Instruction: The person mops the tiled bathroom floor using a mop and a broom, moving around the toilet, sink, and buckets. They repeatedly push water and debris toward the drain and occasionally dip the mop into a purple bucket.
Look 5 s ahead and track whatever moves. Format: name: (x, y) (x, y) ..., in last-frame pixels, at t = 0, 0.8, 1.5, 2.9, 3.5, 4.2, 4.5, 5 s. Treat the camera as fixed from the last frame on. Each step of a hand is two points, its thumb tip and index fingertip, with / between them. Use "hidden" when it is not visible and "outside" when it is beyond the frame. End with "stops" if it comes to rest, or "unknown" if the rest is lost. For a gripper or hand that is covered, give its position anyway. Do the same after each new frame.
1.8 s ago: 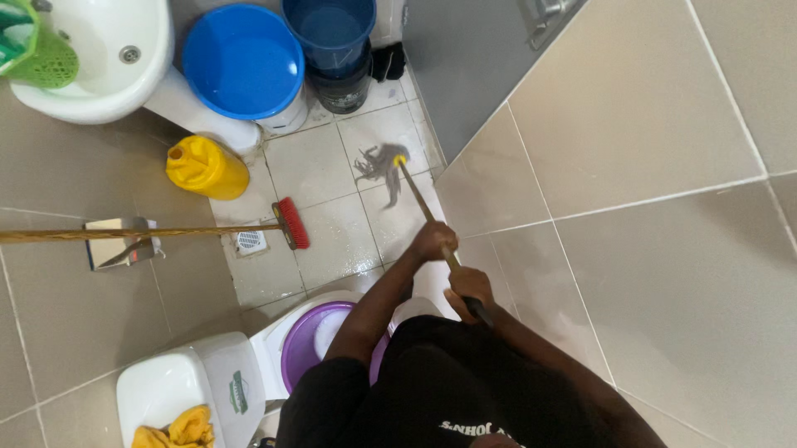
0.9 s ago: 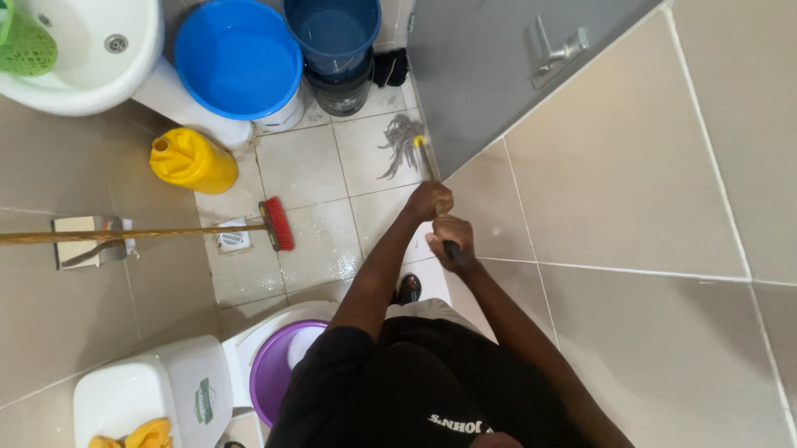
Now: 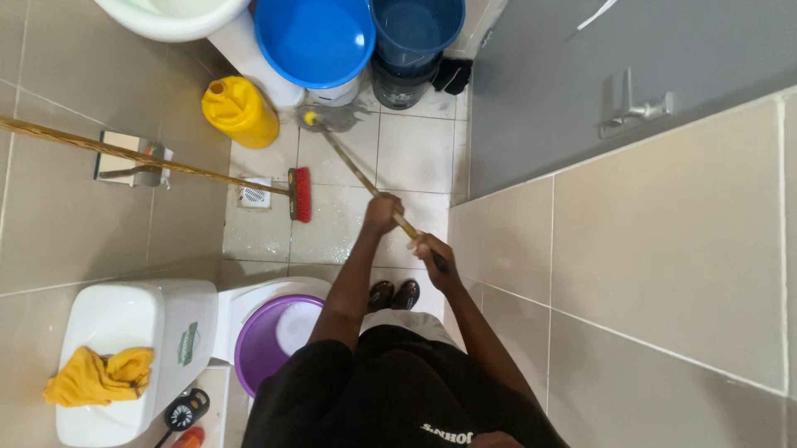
gray string mop with wooden handle: (366, 183) (417, 144) (386, 150) (399, 194) (358, 226) (93, 280) (73, 268) (73, 268)
red broom with wooden handle: (156, 162) (156, 162) (156, 162) (156, 162) (156, 162) (156, 162) (156, 162) (203, 78)
left hand: (401, 211)/(398, 216) (451, 180)/(443, 181) (410, 174)/(401, 177) (435, 232)/(427, 228) (426, 229)/(416, 239) (67, 251)/(77, 263) (67, 202)/(7, 230) (231, 78)/(236, 89)
right hand: (420, 247)/(417, 253) (464, 195)/(462, 209) (385, 210)/(403, 222) (446, 261)/(455, 275) (431, 258)/(446, 271) (363, 246)/(357, 234) (403, 208)/(404, 202) (395, 139)/(393, 119)

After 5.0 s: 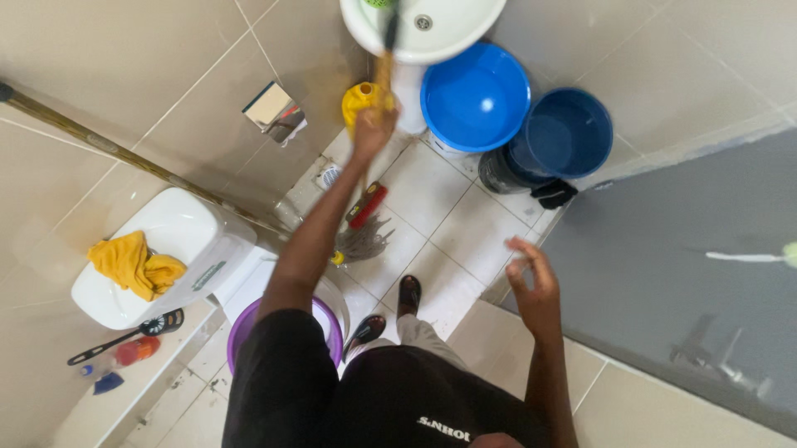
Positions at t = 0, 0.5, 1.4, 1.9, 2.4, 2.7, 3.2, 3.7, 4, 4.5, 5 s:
red broom with wooden handle: (380, 106) (434, 235) (449, 254) (479, 255) (486, 278) (502, 282) (538, 291) (555, 285) (513, 291) (495, 290) (537, 262)
left hand: (396, 111)/(392, 119) (460, 272)/(454, 266) (462, 292)/(451, 282) (487, 293)/(477, 284) (495, 319)/(489, 313) (506, 320)/(499, 312) (532, 328)/(526, 320) (548, 320)/(544, 313) (513, 322)/(505, 315) (489, 323)/(481, 313) (525, 291)/(521, 282)
right hand: (508, 263)/(513, 240) (491, 354)/(478, 350) (466, 362)/(462, 379) (486, 356)/(485, 373) (528, 397)/(517, 417) (513, 386)/(505, 401) (537, 379)/(529, 395) (554, 367)/(543, 377) outside outside/(549, 394) (490, 318)/(508, 328)

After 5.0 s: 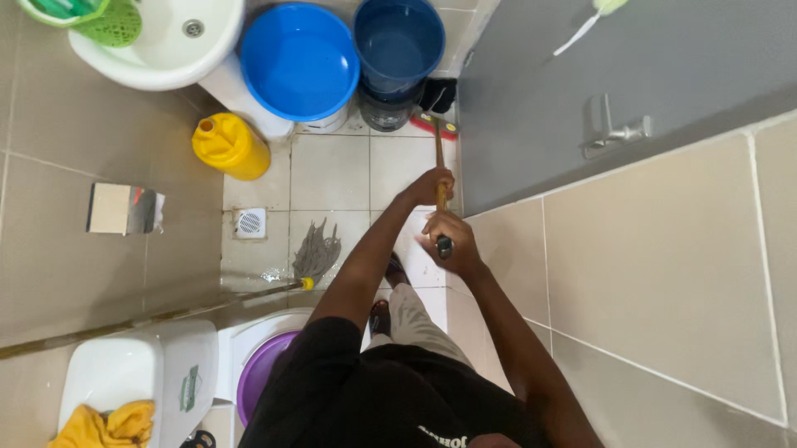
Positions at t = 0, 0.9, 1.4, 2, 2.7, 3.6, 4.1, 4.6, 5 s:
red broom with wooden handle: (440, 164) (463, 136) (449, 179) (470, 223) (455, 247) (377, 195) (402, 203) (345, 214) (427, 201)
left hand: (452, 194)/(443, 189) (478, 170)/(474, 167) (459, 206)/(455, 200) (491, 257)/(475, 257) (471, 278)/(457, 276) (410, 216)/(399, 218) (431, 230)/(421, 230) (383, 233)/(374, 237) (453, 230)/(443, 227)
right hand: (412, 239)/(432, 236) (467, 198)/(483, 211) (434, 263)/(449, 267) (480, 322)/(504, 329) (446, 337)/(476, 345) (405, 286)/(424, 281) (413, 302)/(432, 299) (394, 318)/(406, 304) (429, 294)/(445, 292)

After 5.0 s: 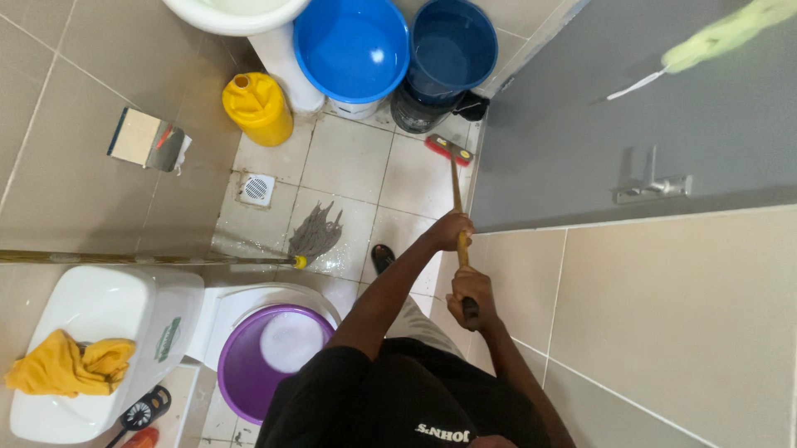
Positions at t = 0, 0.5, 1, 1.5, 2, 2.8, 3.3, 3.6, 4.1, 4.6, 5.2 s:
red broom with wooden handle: (458, 208) (370, 193) (360, 189) (358, 202) (319, 243) (298, 192) (308, 136) (329, 121) (337, 117) (346, 111) (352, 111)
left hand: (469, 242)/(461, 237) (393, 222)/(385, 223) (386, 210)/(376, 213) (389, 221)/(381, 223) (367, 236)/(359, 243) (347, 175)/(342, 181) (350, 124)/(346, 134) (359, 110)/(357, 122) (356, 107)/(354, 119) (363, 97)/(360, 111) (367, 91)/(363, 106)
right hand: (450, 298)/(467, 299) (397, 302)/(410, 293) (398, 283)/(416, 278) (402, 307)/(420, 297) (419, 289)/(436, 277) (410, 154)/(418, 144) (412, 104)/(420, 95) (436, 73)/(443, 61) (440, 74)/(447, 62) (443, 60)/(451, 45) (437, 58)/(447, 44)

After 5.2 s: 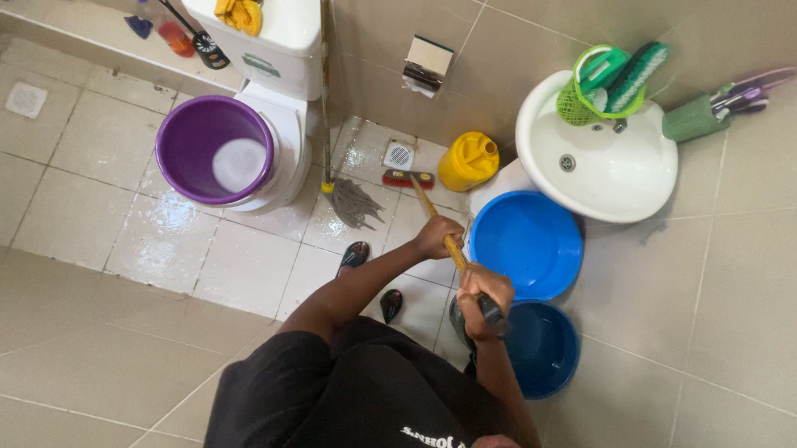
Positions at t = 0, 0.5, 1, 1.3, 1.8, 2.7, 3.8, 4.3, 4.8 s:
red broom with wooden handle: (433, 215) (432, 217) (390, 148) (396, 152) (421, 160) (418, 165) (409, 136) (408, 198) (414, 191)
left hand: (464, 241)/(449, 236) (284, 156)/(285, 152) (201, 138)/(209, 142) (235, 148)/(239, 149) (356, 69)/(358, 73) (200, 144)/(205, 143) (402, 158)/(425, 118) (436, 227)/(416, 228) (437, 217)/(422, 218)
right hand: (465, 286)/(479, 297) (472, 247)/(483, 259) (436, 135)/(433, 154) (433, 160)/(429, 175) (429, 165)/(430, 179) (440, 169)/(439, 188) (413, 150)/(425, 168) (416, 261)/(426, 273) (416, 250)/(424, 262)

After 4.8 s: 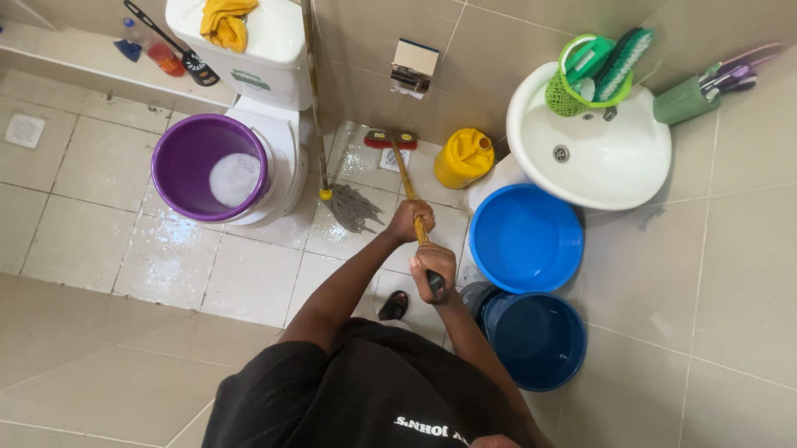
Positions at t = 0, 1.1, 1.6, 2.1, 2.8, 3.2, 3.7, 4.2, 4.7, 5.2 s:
red broom with wooden handle: (411, 197) (419, 223) (435, 232) (424, 223) (428, 213) (425, 218) (430, 218) (422, 219) (432, 212) (439, 212)
left hand: (436, 219)/(422, 221) (444, 244)/(430, 248) (472, 256)/(455, 260) (451, 242)/(438, 246) (457, 251)/(447, 248) (456, 248)/(447, 244) (461, 242)/(454, 238) (456, 245)/(450, 243) (468, 233)/(455, 238) (471, 231)/(457, 237)
right hand: (417, 258)/(426, 269) (420, 303)/(438, 314) (473, 319)/(487, 329) (448, 302)/(465, 308) (463, 305)/(475, 311) (460, 300)/(471, 305) (475, 294)/(484, 300) (470, 291)/(477, 300) (478, 312)/(492, 319) (472, 307)/(486, 315)

